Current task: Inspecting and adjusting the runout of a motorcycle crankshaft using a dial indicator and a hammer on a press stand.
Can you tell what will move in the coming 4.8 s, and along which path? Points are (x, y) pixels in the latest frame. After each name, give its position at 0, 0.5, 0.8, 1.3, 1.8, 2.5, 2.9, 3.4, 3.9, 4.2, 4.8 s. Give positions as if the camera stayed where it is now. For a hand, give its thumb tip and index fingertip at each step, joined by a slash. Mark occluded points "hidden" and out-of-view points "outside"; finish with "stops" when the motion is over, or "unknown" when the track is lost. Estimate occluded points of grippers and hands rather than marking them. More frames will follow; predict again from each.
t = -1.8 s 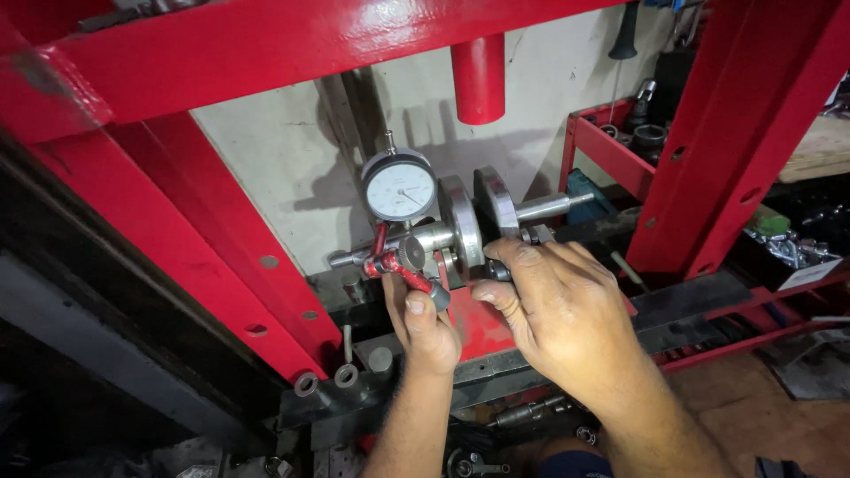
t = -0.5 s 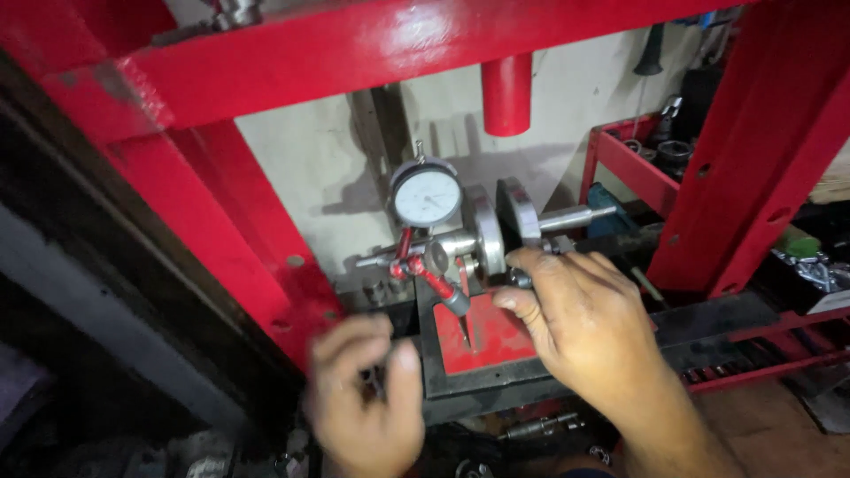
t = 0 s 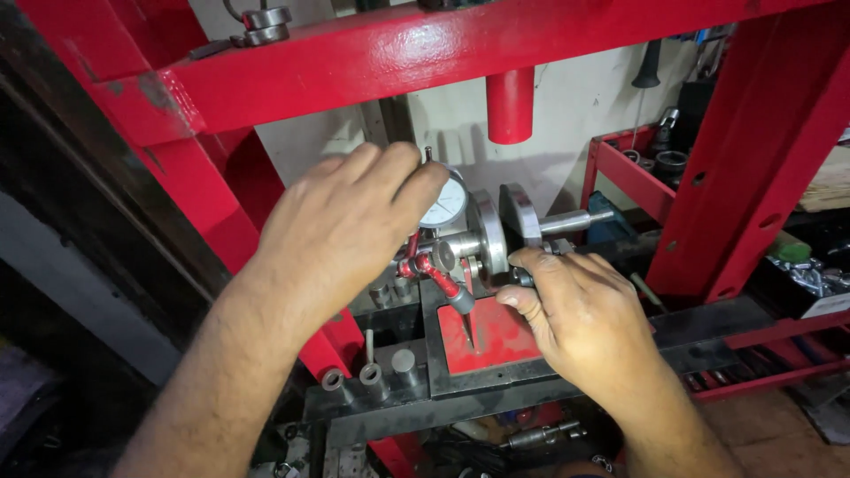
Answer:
left hand: (391, 209)/(424, 161) (390, 204)/(449, 173) (406, 199)/(440, 177) (404, 206)/(448, 180) (405, 204)/(444, 180) (405, 205)/(447, 176) (405, 201)/(444, 176) (401, 199)/(449, 168) (396, 194)/(444, 169) (396, 191)/(453, 160) (407, 281)/(421, 250)

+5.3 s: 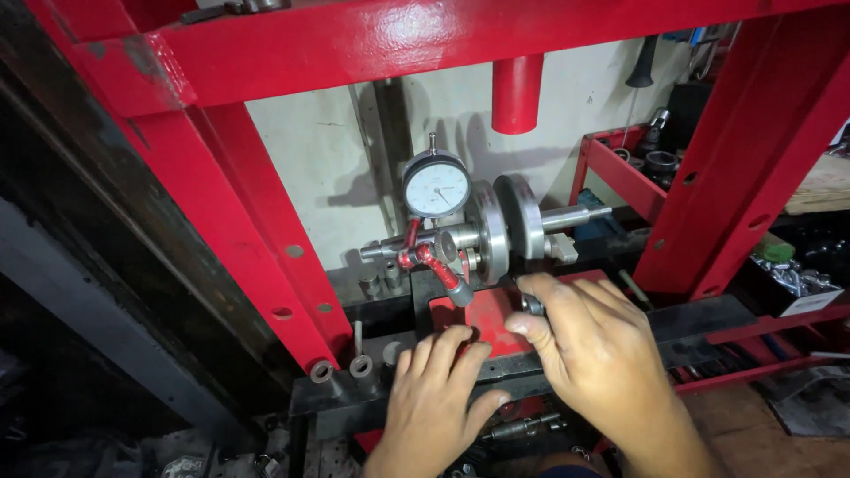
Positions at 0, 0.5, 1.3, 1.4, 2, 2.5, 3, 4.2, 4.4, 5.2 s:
left hand: (503, 397)/(488, 344) (497, 385)/(496, 344) (499, 386)/(497, 344) (498, 387)/(497, 345) (498, 387)/(497, 345) (499, 386)/(496, 343) (500, 385)/(496, 343) (478, 334)/(429, 281) (485, 304)/(441, 263) (509, 288)/(470, 218)
right hand: (509, 323)/(527, 285) (521, 349)/(549, 307) (500, 288)/(520, 255) (501, 292)/(519, 259) (503, 301)/(522, 265) (508, 321)/(525, 286) (515, 347)/(541, 305) (523, 354)/(553, 310) (523, 357)/(553, 309) (520, 371)/(551, 321)

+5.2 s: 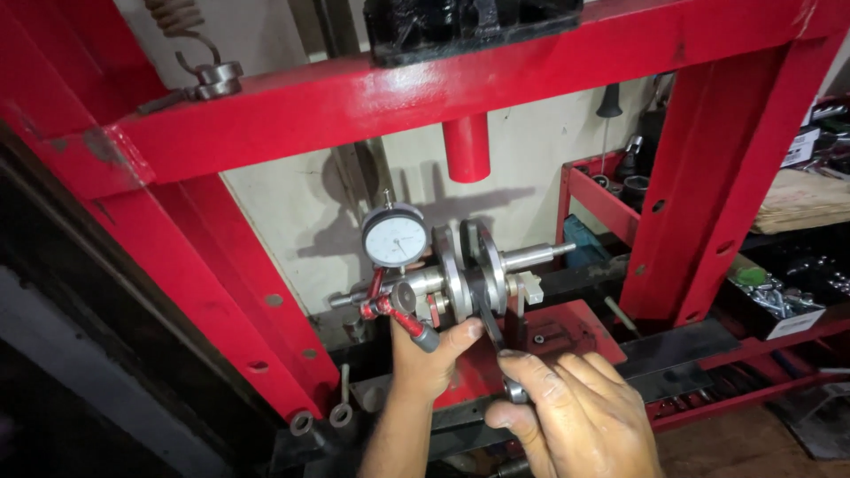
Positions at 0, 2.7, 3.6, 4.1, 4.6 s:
steel crankshaft with connecting rod: (470, 270) (485, 253) (469, 275) (471, 273) (476, 271)

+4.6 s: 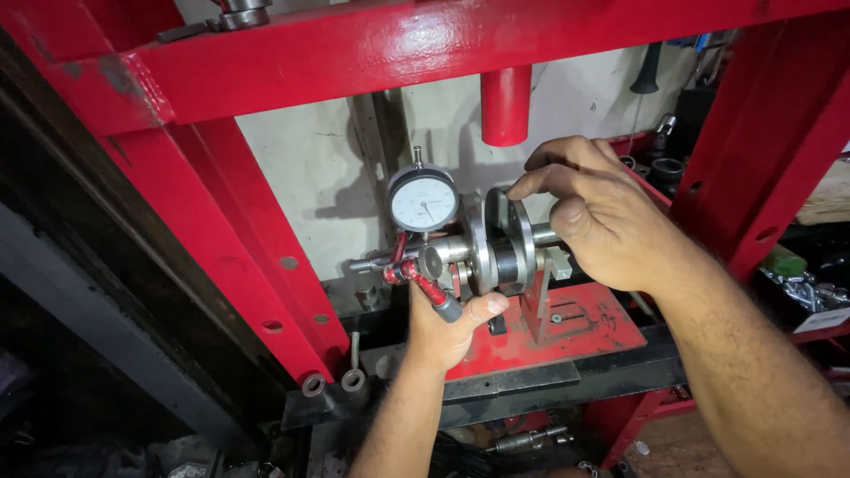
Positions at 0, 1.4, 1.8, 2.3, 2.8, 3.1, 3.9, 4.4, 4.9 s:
steel crankshaft with connecting rod: (499, 242) (500, 244) (500, 243) (501, 244) (500, 245) (505, 235) (501, 239) (498, 244) (501, 269)
left hand: (503, 303)/(469, 235) (503, 302)/(477, 242) (502, 302)/(470, 235) (503, 303)/(472, 234) (502, 305)/(465, 235) (502, 299)/(460, 231) (505, 313)/(474, 229) (503, 327)/(482, 247) (488, 349)/(469, 251)
right hand: (563, 203)/(519, 200) (558, 207)/(521, 199) (557, 206)/(521, 199) (559, 205)/(523, 200) (569, 231)/(532, 184) (539, 297)/(525, 205) (520, 295)/(535, 171) (519, 298)/(528, 174) (518, 324)/(539, 207)

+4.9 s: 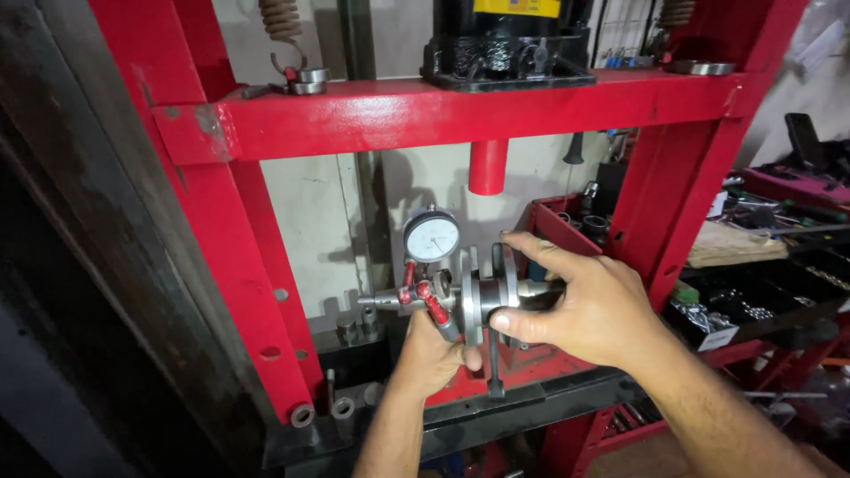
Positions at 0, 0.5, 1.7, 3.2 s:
steel crankshaft with connecting rod: (487, 292) (581, 299) outside outside
left hand: (483, 360)/(454, 284) (487, 384)/(452, 346) outside outside
right hand: (508, 332)/(514, 241) (595, 363)/(635, 255) outside outside

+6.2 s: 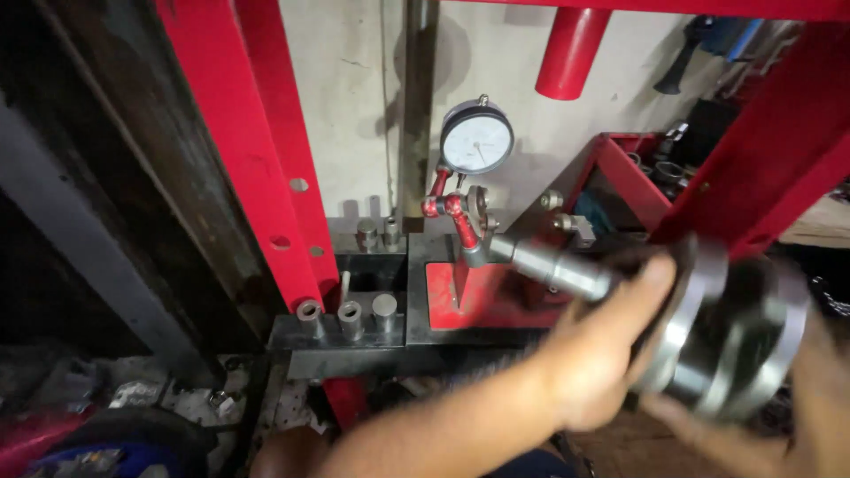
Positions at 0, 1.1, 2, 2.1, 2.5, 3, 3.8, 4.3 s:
steel crankshaft with connecting rod: (717, 329) (539, 207) (518, 215) (522, 214) (530, 211) (523, 204) (513, 229) (515, 226)
left hand: (648, 277)/(682, 285) (426, 236)/(428, 210) (427, 208)/(441, 188) (428, 208)/(444, 196) (437, 210)/(445, 189) (435, 218)/(428, 182) (433, 213)/(430, 188) (433, 211)/(423, 182)
right hand: (662, 397)/(704, 270) (552, 278)/(596, 156) (529, 263)/(564, 192) (538, 254)/(564, 197) (553, 242)/(558, 194) (545, 240)/(548, 178) (474, 172)/(468, 119) (463, 168)/(454, 141)

